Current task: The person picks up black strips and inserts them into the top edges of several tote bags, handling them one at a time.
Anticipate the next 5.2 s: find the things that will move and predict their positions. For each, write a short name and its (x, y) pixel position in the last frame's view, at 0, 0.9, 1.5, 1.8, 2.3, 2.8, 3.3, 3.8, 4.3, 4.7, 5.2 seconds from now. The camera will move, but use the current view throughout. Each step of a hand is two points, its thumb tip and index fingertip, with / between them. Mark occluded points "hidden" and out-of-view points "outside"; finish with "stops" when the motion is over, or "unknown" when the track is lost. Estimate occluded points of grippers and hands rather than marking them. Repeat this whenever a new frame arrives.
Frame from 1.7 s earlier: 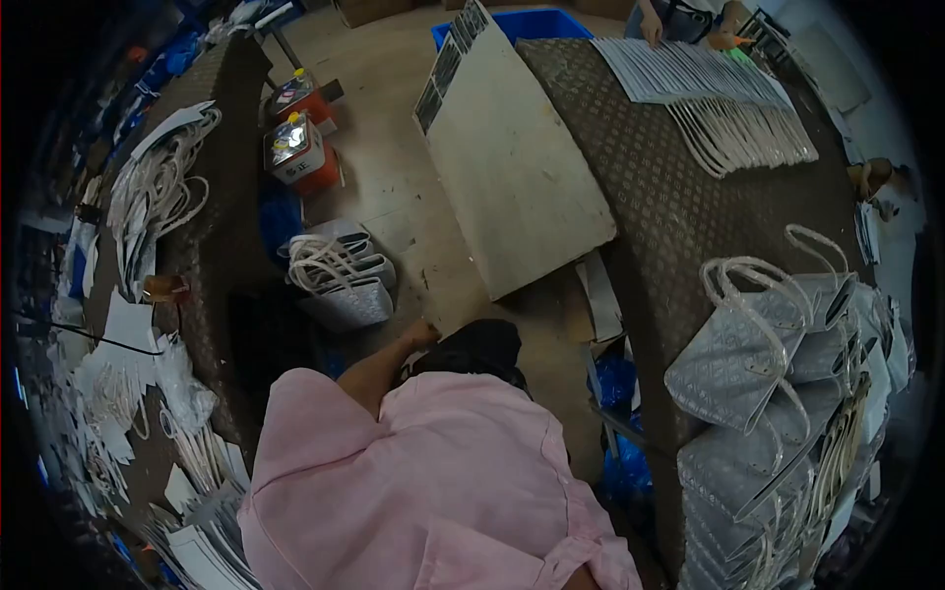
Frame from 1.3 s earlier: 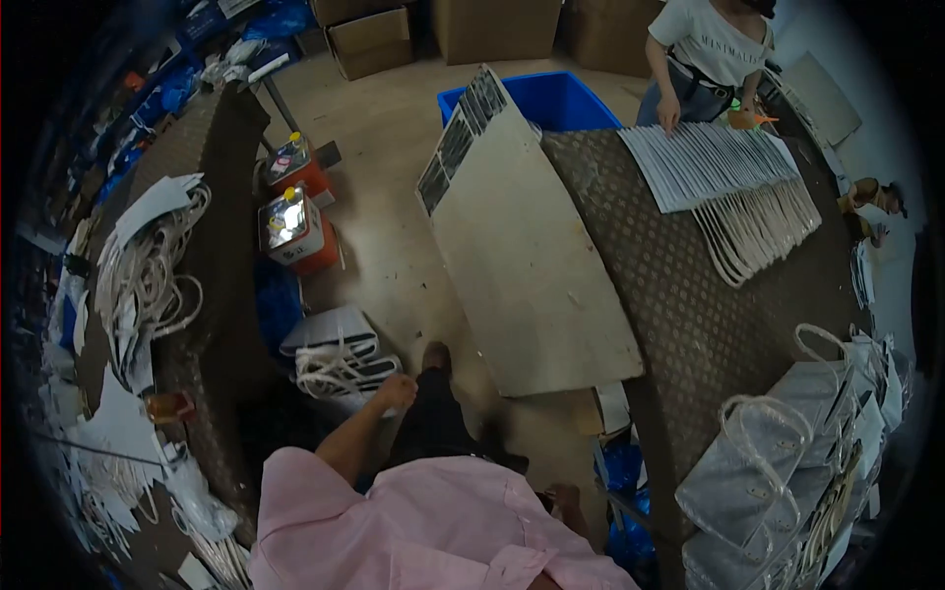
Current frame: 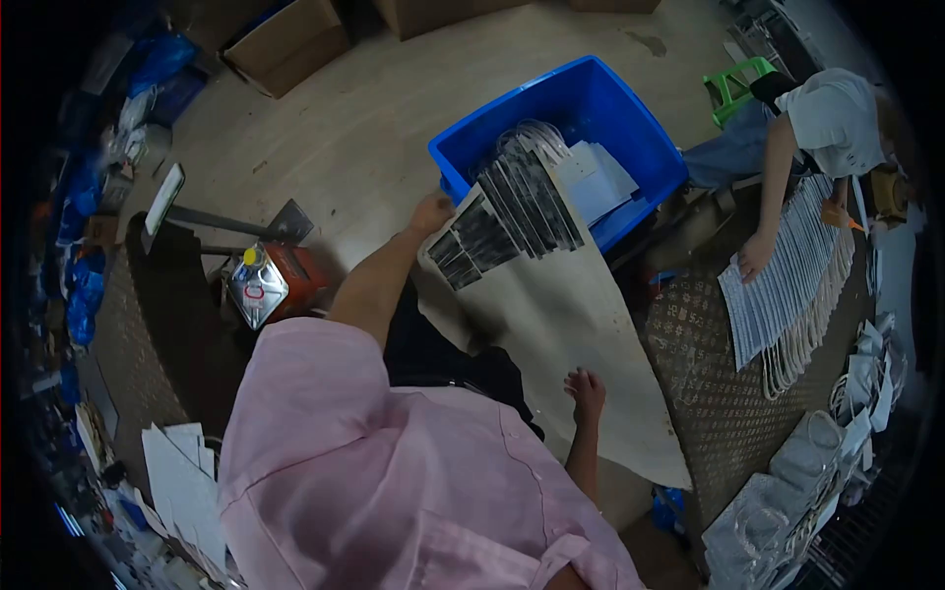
black strip: hidden hidden (460, 261) (488, 263) (477, 393) (493, 367) (507, 252) (509, 281) (503, 375) (496, 519) (556, 526)
black strip: hidden hidden hidden hidden hidden hidden (510, 264) (506, 279) (499, 374) (500, 516) (559, 523)
bunch of gray-black strips: hidden hidden hidden hidden hidden hidden hidden hidden (507, 373) (501, 519) (560, 525)
left hand: (451, 216)/(449, 205) (475, 218)/(473, 217) (451, 271)/(460, 264) (483, 187)/(483, 170) (490, 185)/(488, 175) (458, 250)/(457, 246) (445, 254)/(446, 249) (474, 216)/(487, 209) (506, 377)/(500, 374) (512, 526)/(506, 516) (568, 528)/(561, 520)
right hand: (579, 375)/(575, 373) (447, 372)/(443, 372) (474, 238)/(465, 247) (472, 273)/(473, 277) (442, 392)/(445, 393) (464, 354)/(457, 354) (469, 232)/(459, 242) (459, 295)/(455, 297) (453, 382)/(450, 377) (461, 517)/(450, 492) (524, 540)/(511, 518)

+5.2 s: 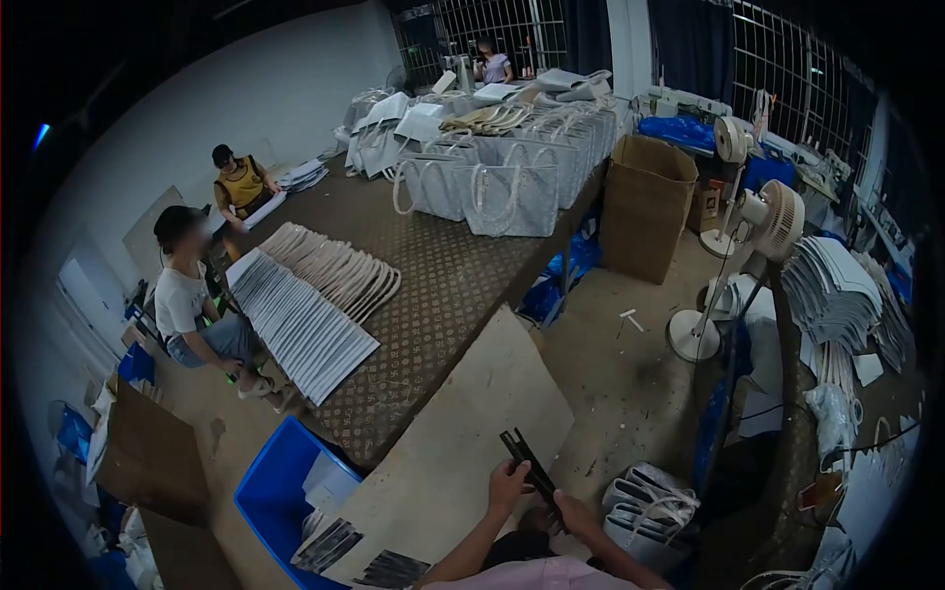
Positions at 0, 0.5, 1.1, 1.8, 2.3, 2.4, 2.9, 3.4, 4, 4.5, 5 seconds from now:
black strip: (533, 472) (531, 376) (595, 246) (554, 196) (541, 178) (546, 180) (568, 199) (566, 196) (538, 168) (513, 184) (507, 196)
black strip: (527, 472) (528, 376) (594, 246) (552, 196) (542, 179) (548, 180) (569, 200) (568, 197) (537, 168) (514, 183) (509, 196)
bunch of gray-black strips: (530, 469) (528, 386) (583, 263) (546, 218) (523, 242) (518, 259) (583, 315) (830, 163) (432, 319) (466, 285) (463, 289)
left hand: (525, 463)/(528, 469) (519, 373)/(529, 369) (587, 245)/(587, 244) (562, 197)/(554, 195) (516, 214)/(514, 215) (514, 236)/(509, 237) (604, 252)/(603, 264) (822, 100)/(825, 73) (416, 277)/(404, 279) (462, 260)/(443, 257) (460, 264)/(456, 264)
right hand: (561, 493)/(546, 514) (553, 399)/(560, 386) (624, 249)/(615, 251) (569, 201)/(562, 192) (542, 180)/(547, 186) (543, 179)/(545, 187) (566, 195)/(560, 199) (568, 191)/(556, 196) (548, 163)/(537, 169) (524, 175)/(521, 181) (519, 193)/(503, 192)

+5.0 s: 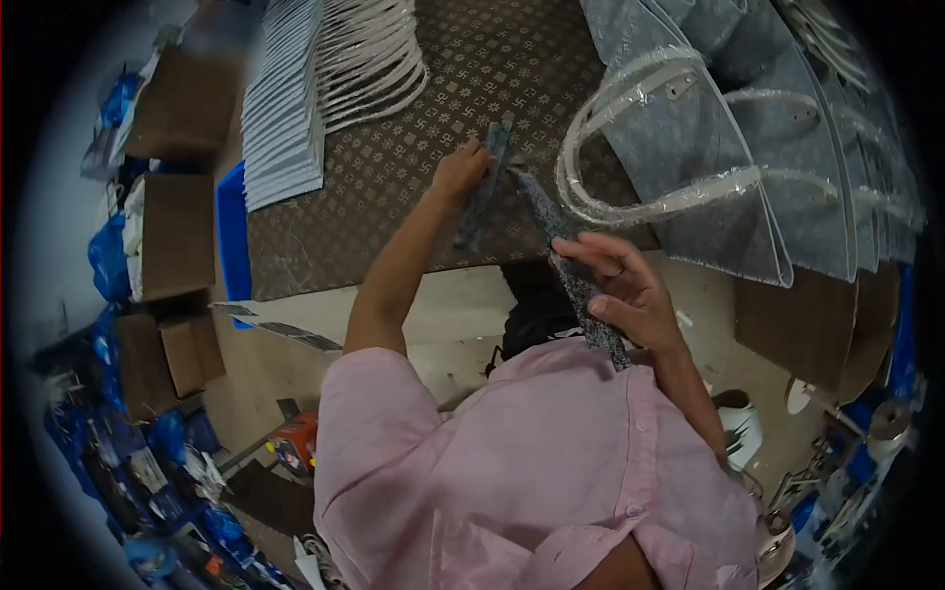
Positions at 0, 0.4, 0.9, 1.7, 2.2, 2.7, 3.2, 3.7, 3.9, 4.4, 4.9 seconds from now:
silver tote bag: (701, 184) (701, 184) (701, 184) (701, 184) (701, 184) (701, 184) (698, 184) (711, 189) (693, 149) (684, 154) (676, 142)
black strip: (570, 270) (615, 212) (742, 160) (861, 198) (852, 253) (829, 241) (688, 136) (856, 102) (842, 140) (845, 170) (827, 250)
black strip: (573, 274) (617, 219) (741, 178) (461, 273) (774, 238) (811, 306) (610, 224) (706, 143) (587, 156) (656, 230) (625, 53)
left hand: (490, 165)/(485, 158) (485, 149)/(483, 142) (715, 287)/(674, 293) (584, 343)/(619, 281) (766, 321)/(782, 276) (797, 324)/(794, 311) (665, 221)/(664, 206) (759, 175)/(743, 147) (671, 156)/(672, 143) (705, 255)/(690, 222) (727, 172)/(673, 92)
right hand: (596, 303)/(586, 238) (626, 289)/(625, 209) (757, 332)/(823, 249) (847, 293)/(844, 284) (792, 334)/(775, 325) (782, 349)/(772, 336) (737, 201)/(738, 166) (819, 150)/(789, 150) (819, 128)/(798, 122) (816, 173)/(792, 169) (831, 273)/(814, 246)

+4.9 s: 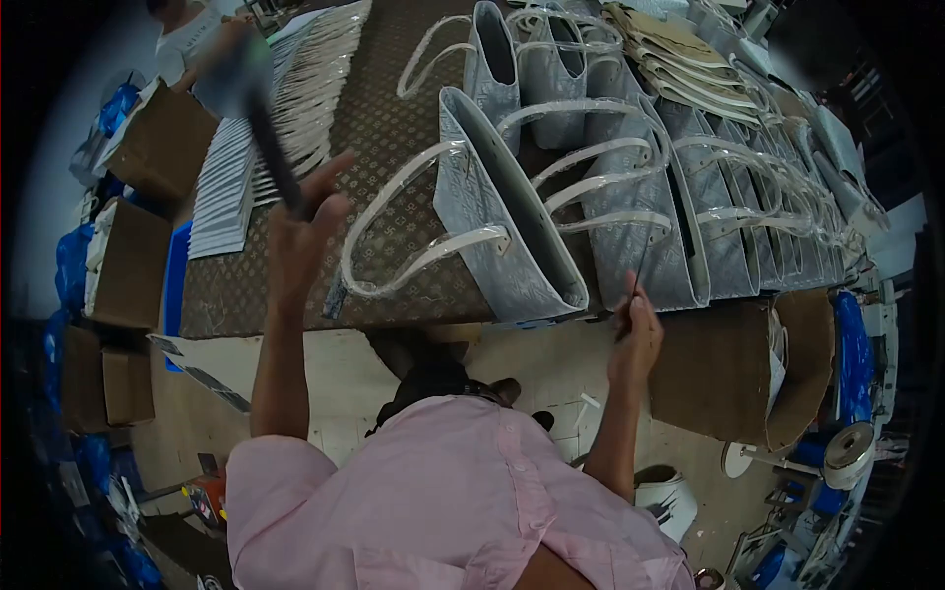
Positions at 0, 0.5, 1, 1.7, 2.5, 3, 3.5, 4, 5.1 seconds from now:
silver tote bag: (502, 214) (502, 214) (494, 208) (498, 219) (503, 220) (513, 224) (487, 208) (493, 219) (464, 249)
black strip: (639, 273) (504, 148) (491, 147) (502, 158) (513, 162) (515, 166) (478, 147) hidden hidden
black strip: (275, 155) (503, 98) (505, 115) (508, 135) (526, 134) (524, 131) (495, 128) (509, 156) (480, 194)
left hand: (349, 199)/(350, 162) (462, 96)/(473, 89) (468, 108)/(504, 83) (477, 121)/(513, 100) (488, 121)/(490, 105) (486, 118)/(486, 101) (470, 122)/(499, 108) (469, 129)/(488, 132) (456, 161)/(466, 164)
right hand: (645, 295)/(626, 274) (540, 207)/(541, 194) (529, 213)/(536, 188) (548, 215)/(563, 206) (567, 212)/(573, 204) (579, 223)/(582, 220) (513, 155)/(522, 112) (524, 200)/(535, 196) (502, 240)/(506, 238)

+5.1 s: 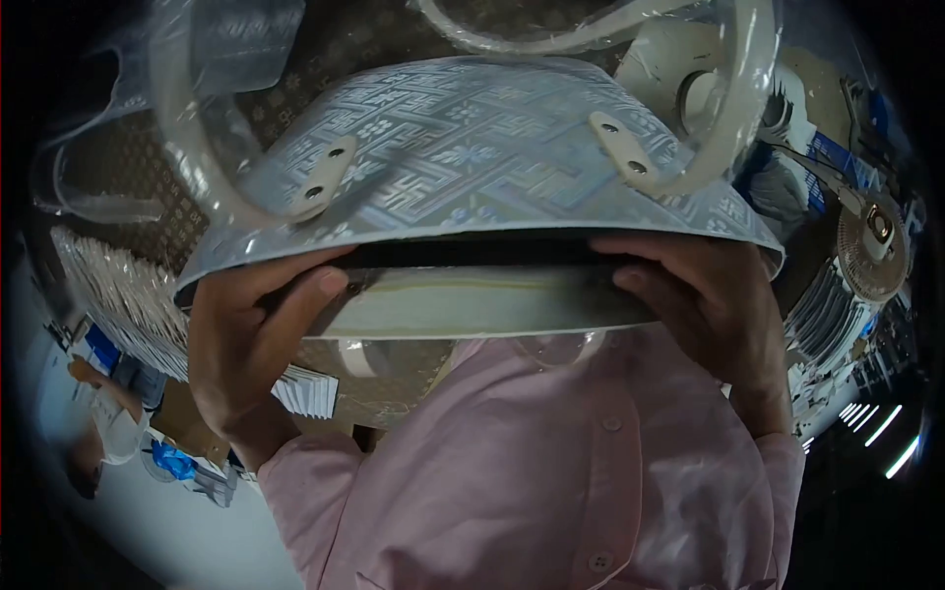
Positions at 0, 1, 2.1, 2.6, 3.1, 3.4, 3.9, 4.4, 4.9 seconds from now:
silver tote bag: (480, 192) (473, 193) (480, 172) (496, 118) outside outside outside stops
black strip: (475, 254) (469, 304) (483, 304) hidden hidden hidden hidden hidden hidden
bunch of gray-black strips: (391, 319) (391, 319) (391, 319) (391, 319) (391, 319) (366, 288) (398, 299) stops
left hand: (349, 283)/(351, 236) (336, 314)/(352, 290) (350, 363)/(365, 297) (401, 407)/(437, 383) unknown
right hand: (624, 287)/(605, 244) (620, 298)/(603, 281) (637, 359)/(611, 278) (693, 377)/(698, 367) (774, 66)/(776, 56) (847, 301)/(908, 306) (712, 221)/(695, 219) (708, 253)/(691, 246) unknown

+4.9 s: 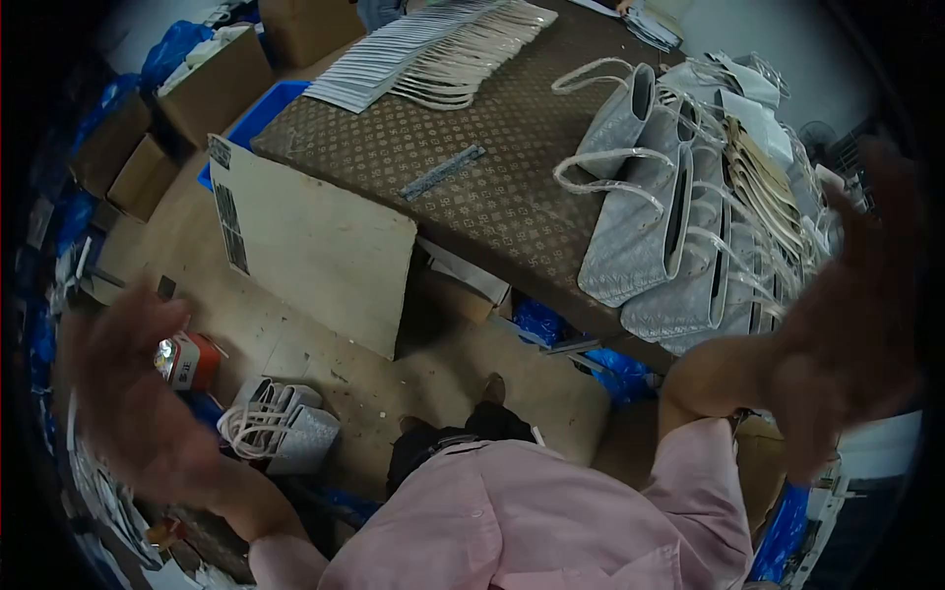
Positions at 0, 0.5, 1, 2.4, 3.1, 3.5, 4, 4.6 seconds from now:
bunch of gray-black strips: (442, 171) (442, 171) (442, 171) (368, 133) stops
bunch of silver tote bags: (283, 428) (283, 428) (283, 428) (283, 428) (283, 428) (198, 417) (172, 406) (136, 235)

